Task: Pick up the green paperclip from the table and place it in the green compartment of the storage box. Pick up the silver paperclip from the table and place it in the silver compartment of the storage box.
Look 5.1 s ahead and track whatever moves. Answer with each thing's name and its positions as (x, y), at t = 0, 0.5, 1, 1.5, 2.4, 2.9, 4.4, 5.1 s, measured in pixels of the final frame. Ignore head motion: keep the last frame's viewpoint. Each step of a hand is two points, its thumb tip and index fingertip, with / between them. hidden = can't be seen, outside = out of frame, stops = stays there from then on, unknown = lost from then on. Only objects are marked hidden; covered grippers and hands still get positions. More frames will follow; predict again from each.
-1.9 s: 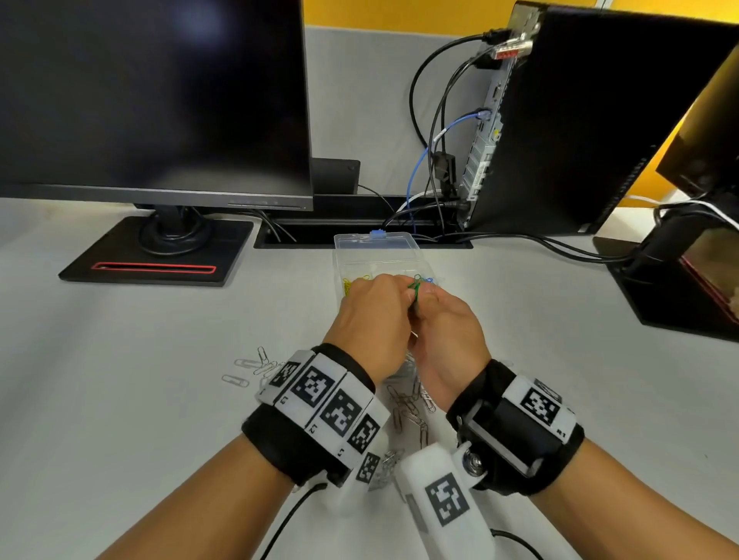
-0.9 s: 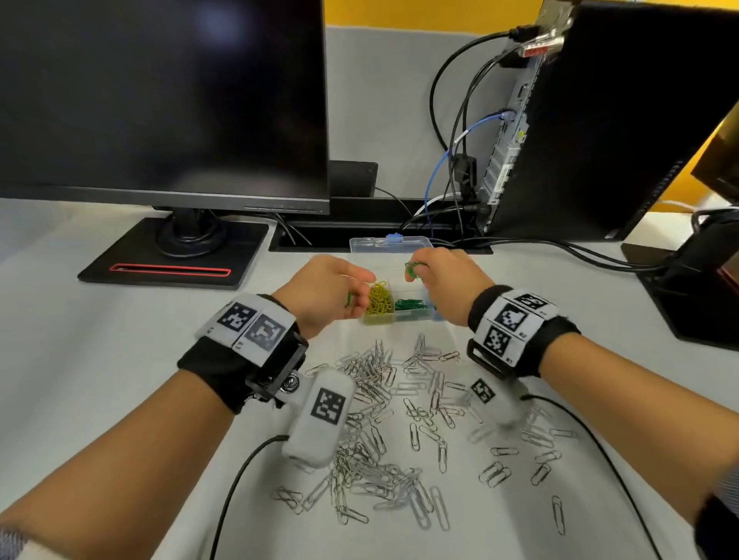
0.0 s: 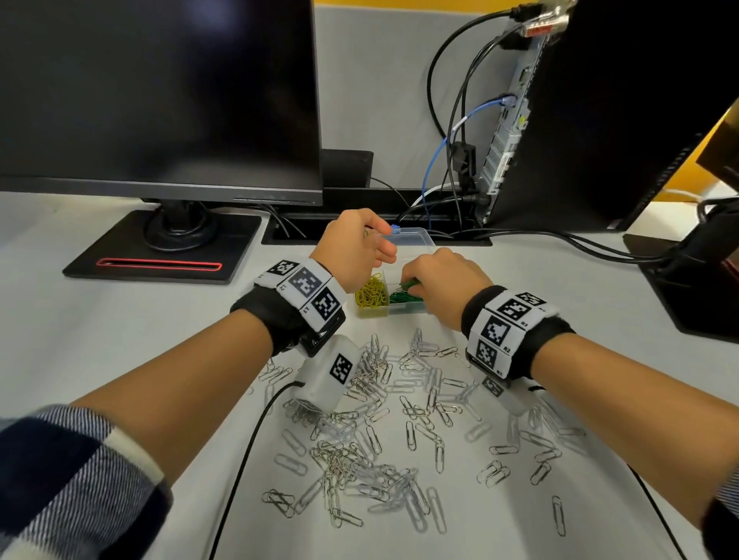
left hand: (369, 236)/(387, 236) (395, 253)/(401, 243) (410, 268)/(411, 254) (420, 280)/(419, 262) (385, 250)/(396, 244) (409, 298)/(412, 274) (281, 352)/(287, 354) (273, 343)/(275, 344)
right hand: (413, 284)/(405, 283) (409, 290)/(406, 280) (417, 280)/(418, 280) (446, 286)/(450, 283) (422, 276)/(423, 280) (592, 375)/(580, 393) (580, 469)/(576, 447) (578, 470)/(575, 448)

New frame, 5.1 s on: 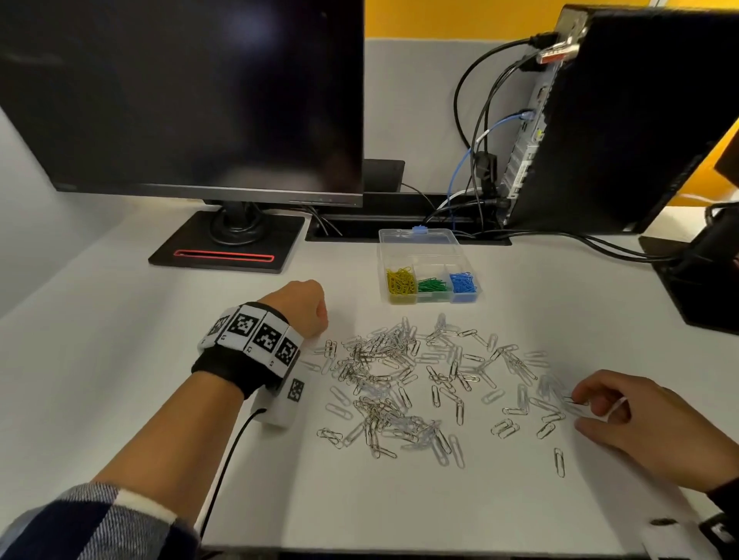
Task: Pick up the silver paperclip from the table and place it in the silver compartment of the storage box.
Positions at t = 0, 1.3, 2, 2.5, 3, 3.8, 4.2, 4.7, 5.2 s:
bunch of silver paperclips: hidden hidden (439, 311) hidden hidden hidden hidden (504, 373) (470, 334)
left hand: (320, 320)/(322, 321) (342, 343)/(325, 322) (329, 278)/(323, 280) (323, 290)/(314, 312) (331, 347)/(313, 320) (310, 329)/(298, 321) (315, 362)/(304, 347) (332, 315)/(317, 331) (322, 283)/(320, 282)
right hand: (580, 432)/(577, 412) (358, 353)/(351, 350) (435, 291)/(425, 286) (395, 314)/(394, 327) (360, 350)/(365, 346) (424, 306)/(442, 312) (478, 340)/(512, 362) (484, 357)/(492, 372) (455, 308)/(464, 314)

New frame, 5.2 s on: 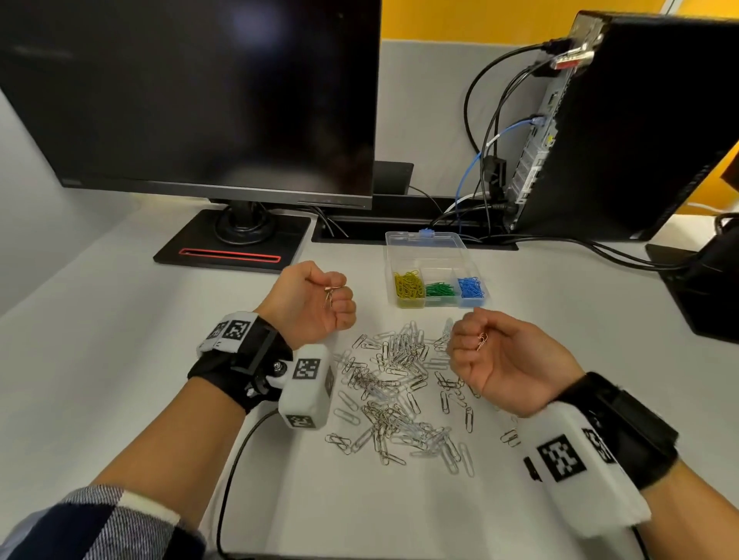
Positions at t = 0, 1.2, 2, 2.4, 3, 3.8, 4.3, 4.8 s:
bunch of silver paperclips: (329, 297) hidden (356, 284) hidden hidden hidden hidden hidden
left hand: (332, 286)/(329, 285) (355, 340)/(336, 342) (360, 282)/(360, 286) (359, 274)/(355, 285) (349, 278)/(340, 286) (357, 384)/(336, 360) (358, 357)/(337, 357) (364, 321)/(356, 325)
right hand: (466, 314)/(476, 320) (390, 357)/(390, 359) (477, 307)/(481, 311) (463, 321)/(439, 297) (429, 329)/(422, 339) (379, 366)/(397, 379) (447, 319)/(473, 334) (452, 347)/(437, 326)

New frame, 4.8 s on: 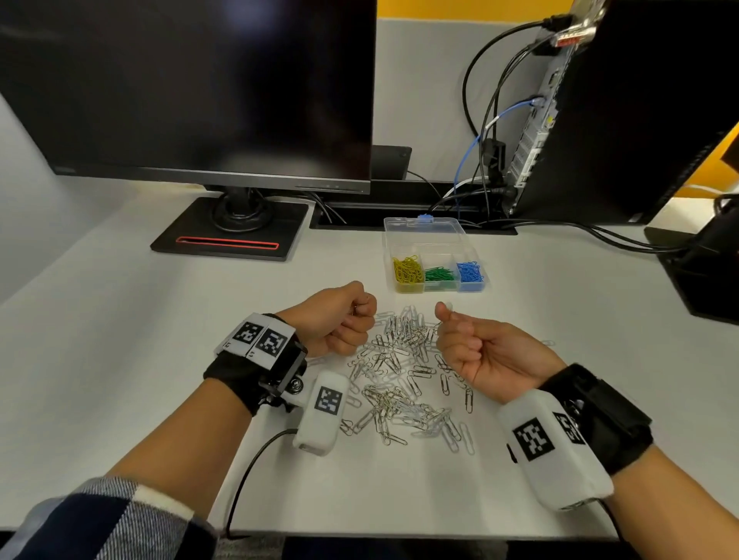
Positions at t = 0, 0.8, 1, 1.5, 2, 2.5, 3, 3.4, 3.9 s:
left hand: (364, 306)/(356, 309) (382, 294)/(349, 322) (390, 343)/(353, 343) (393, 357)/(374, 343) (397, 313)/(390, 318) (352, 275)/(349, 272) (330, 308)/(308, 340) (355, 321)/(336, 336) (354, 287)/(373, 289)
right hand: (452, 329)/(437, 309) (385, 361)/(405, 354) (402, 351)/(422, 361) (485, 328)/(509, 337) (524, 341)/(546, 354) (516, 355)/(515, 352) (519, 352)/(510, 357) (526, 370)/(523, 371) (543, 364)/(523, 336)

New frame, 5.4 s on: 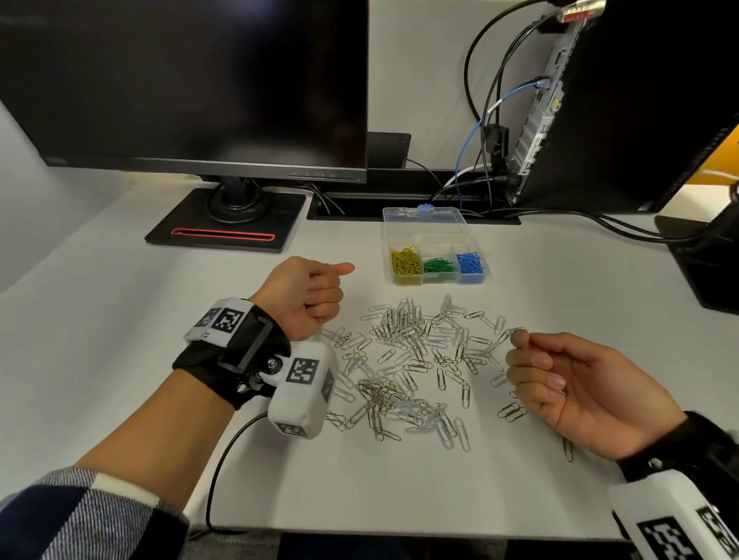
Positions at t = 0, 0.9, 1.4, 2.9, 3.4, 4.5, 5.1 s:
bunch of silver paperclips: hidden (332, 296) hidden (338, 275) hidden hidden hidden
left hand: (332, 274)/(352, 270) (337, 293)/(363, 281) (327, 275)/(340, 280) (352, 266)/(343, 268) (338, 260)/(336, 261) (368, 328)/(346, 320) (329, 257)/(320, 253)
right hand: (527, 339)/(521, 338) (568, 341)/(520, 324) (571, 353)/(547, 320) (459, 298)/(464, 308) (396, 330)/(387, 339) (455, 284)/(465, 292) (446, 288)/(450, 278)

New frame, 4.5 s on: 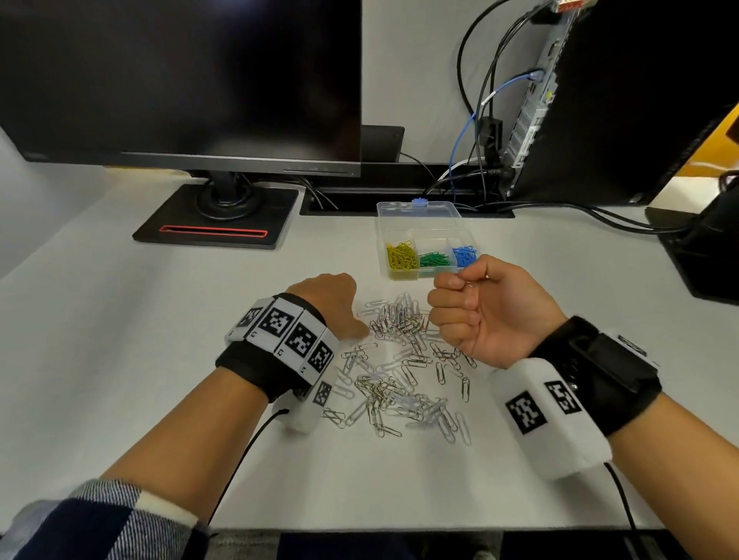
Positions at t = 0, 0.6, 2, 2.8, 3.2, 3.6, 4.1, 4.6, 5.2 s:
bunch of silver paperclips: hidden hidden hidden hidden hidden (502, 290) (524, 337) hidden hidden
left hand: (365, 324)/(343, 316) (325, 252)/(316, 249) (337, 236)/(326, 242) (337, 241)/(330, 248) (342, 264)/(349, 257) (376, 369)/(349, 361) (374, 373)/(355, 364) (435, 359)/(428, 346) (441, 302)/(435, 317)
right hand: (454, 278)/(464, 285) (444, 282)/(449, 272) (343, 351)/(353, 345) (376, 349)/(379, 348) (423, 282)/(439, 285) (496, 298)/(497, 300) (499, 323)/(500, 342) (514, 323)/(514, 334) (527, 340)/(540, 337)

